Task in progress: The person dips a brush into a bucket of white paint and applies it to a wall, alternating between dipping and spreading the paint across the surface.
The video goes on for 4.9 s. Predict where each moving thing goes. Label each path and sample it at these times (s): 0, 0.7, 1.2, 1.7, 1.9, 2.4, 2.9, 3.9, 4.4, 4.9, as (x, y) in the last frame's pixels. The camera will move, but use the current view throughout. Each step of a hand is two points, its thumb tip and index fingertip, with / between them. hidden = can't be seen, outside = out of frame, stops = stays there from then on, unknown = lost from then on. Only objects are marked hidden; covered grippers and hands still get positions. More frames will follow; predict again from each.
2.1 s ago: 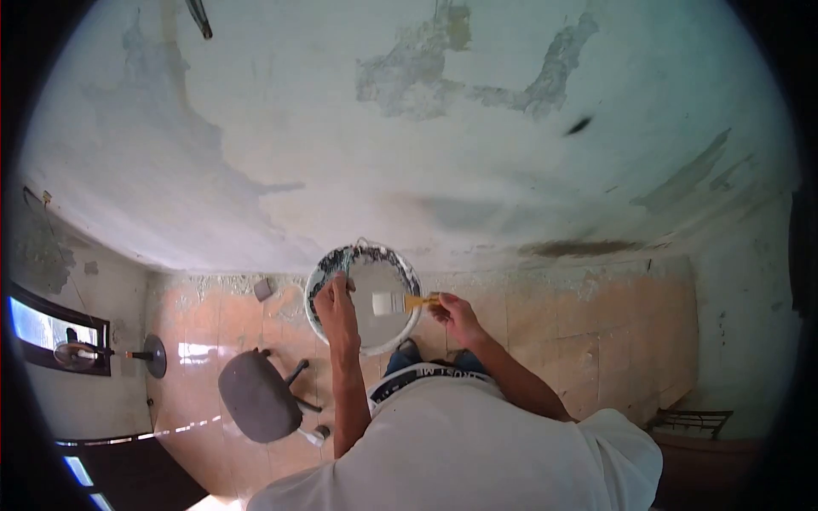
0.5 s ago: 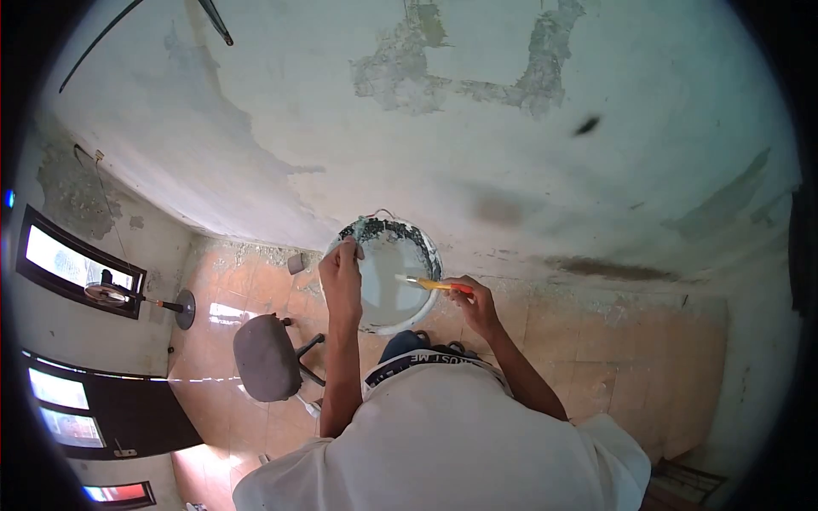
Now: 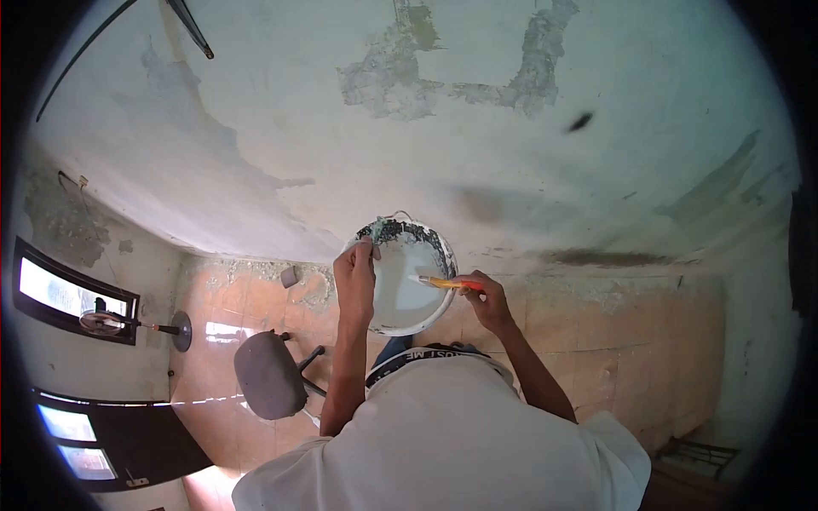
white paint bucket: (399, 276) (328, 270) (304, 264) (312, 263) (312, 263) (289, 264) (281, 277) stops
paintbrush with yellow and orange handle: (444, 282) (390, 259) (426, 133) (369, 86) (367, 99) (356, 137) (333, 146) (328, 118) (319, 105) (331, 68)
left hand: (363, 238)/(377, 261) (316, 238)/(326, 258) (291, 234)/(299, 254) (296, 233)/(301, 254) (297, 235)/(301, 255) (280, 240)/(288, 261) (270, 250)/(277, 269) stops
right hand: (463, 288)/(456, 281) (423, 248)/(413, 251) (455, 148)/(452, 143) (383, 119)/(367, 92) (385, 125)/(371, 97) (373, 152)/(359, 130) (350, 153)/(336, 135) (340, 137)/(326, 123) (331, 127)/(315, 113) (339, 99)/(323, 84)

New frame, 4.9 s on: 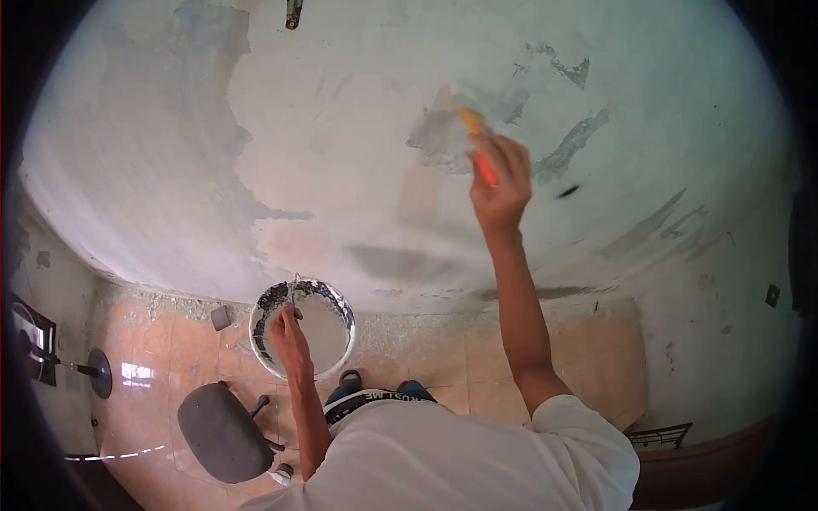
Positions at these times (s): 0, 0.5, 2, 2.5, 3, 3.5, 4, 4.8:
paintbrush with yellow and orange handle: (472, 126) (437, 138) (503, 131) (547, 123) (554, 88) (569, 89) (506, 162) (626, 88)
right hand: (463, 158)/(465, 141) (433, 169)/(435, 155) (487, 171)/(487, 157) (529, 159)/(538, 144) (556, 125)/(560, 104) (568, 122)/(569, 104) (513, 186)/(514, 173) (603, 116)/(614, 103)

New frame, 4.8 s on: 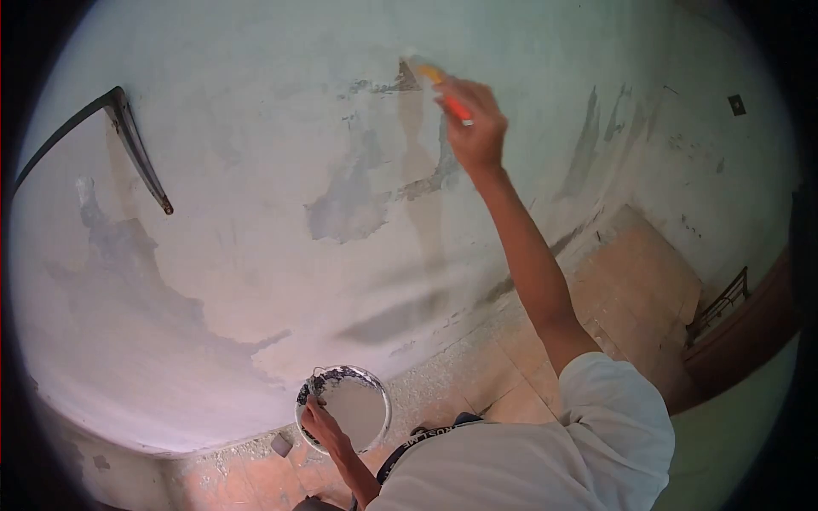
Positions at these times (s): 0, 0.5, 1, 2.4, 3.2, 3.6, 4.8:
paintbrush with yellow and orange handle: (435, 78) (410, 106) (408, 102) (356, 113) (346, 79) (369, 177) (350, 400)
right hand: (434, 113)/(432, 99) (422, 116)/(419, 101) (422, 111)/(418, 104) (371, 120)/(365, 109) (356, 99)/(350, 84) (386, 187)/(378, 177) (349, 400)/(350, 395)

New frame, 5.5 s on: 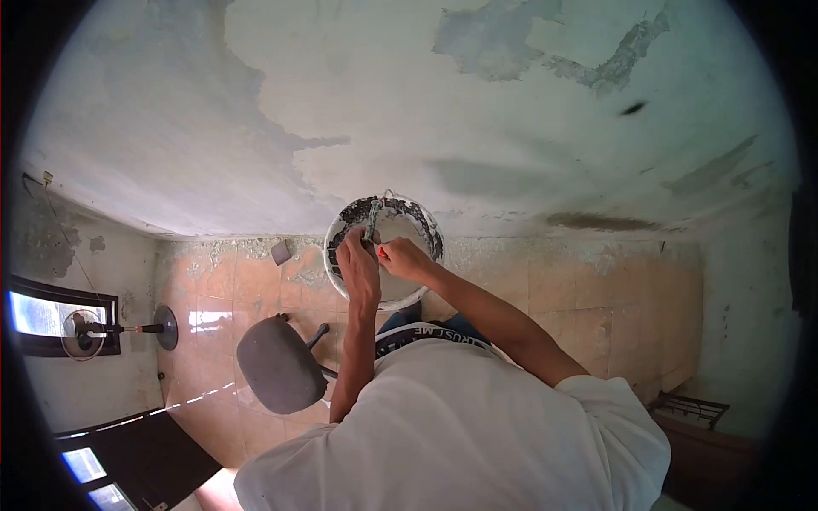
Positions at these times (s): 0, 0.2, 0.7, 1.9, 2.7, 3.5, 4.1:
white paint bucket: (385, 253) (384, 251) (386, 253) (375, 304) (403, 266) (402, 251) (398, 254)
paintbrush with yellow and orange handle: (380, 253) (387, 248) (441, 243) hidden (601, 28) hidden outside
left hand: (351, 229)/(374, 241) (351, 228)/(372, 239) (360, 225)/(380, 239) (297, 243)/(325, 268) (350, 234)/(377, 250) (356, 227)/(381, 245) (356, 232)/(379, 250)
right hand: (378, 258)/(383, 255) (386, 251)/(390, 249) (468, 232)/(461, 236) unknown

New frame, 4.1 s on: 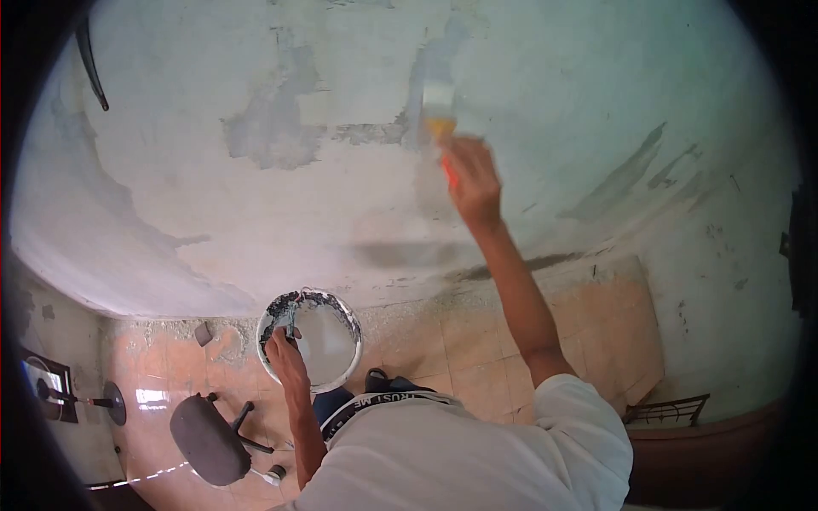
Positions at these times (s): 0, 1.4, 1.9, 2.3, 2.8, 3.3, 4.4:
paintbrush with yellow and orange handle: (441, 130) (433, 135) (495, 188) (441, 196) (416, 202) (426, 196) (447, 196)
left hand: (276, 327)/(295, 340) (277, 320)/(293, 335) (282, 322)/(298, 334) (274, 314)/(288, 330) (273, 311)/(285, 327) (276, 311)/(287, 325) (266, 315)/(278, 331)
right hand: (444, 165)/(440, 150) (440, 167)/(433, 152) (477, 209)/(484, 199) (451, 216)/(456, 206) (426, 220)/(436, 209) (429, 213)/(439, 204) (447, 216)/(454, 209)

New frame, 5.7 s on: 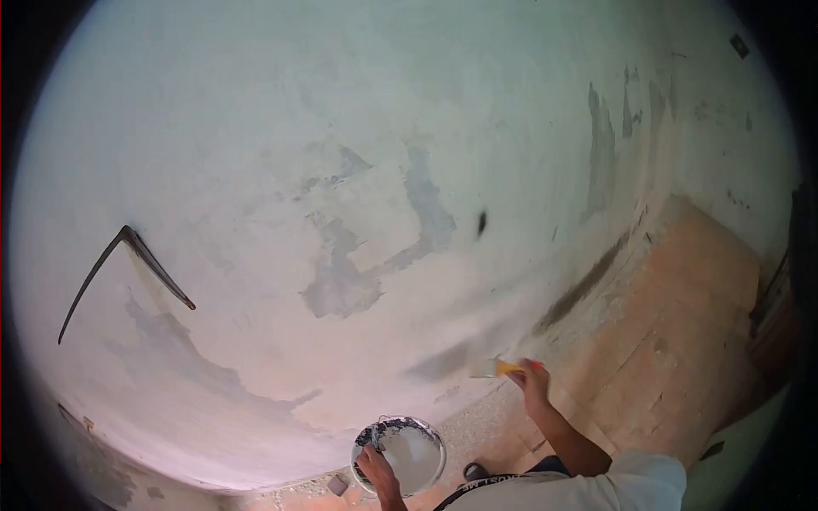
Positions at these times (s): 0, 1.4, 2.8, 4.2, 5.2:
white paint bucket: (399, 456) (588, 331) (611, 255) (597, 231) (599, 231)
paintbrush with yellow and orange handle: (505, 368) (677, 396) (583, 244) (574, 279) (598, 247)
left hand: (368, 445)/(381, 454) (581, 305)/(580, 317) (592, 242)/(600, 259) (577, 226)/(584, 228) (583, 232)/(590, 233)
right hand: (525, 361)/(520, 364) (690, 398)/(681, 394) (583, 228)/(580, 240) (578, 281)/(577, 280) (598, 243)/(594, 244)

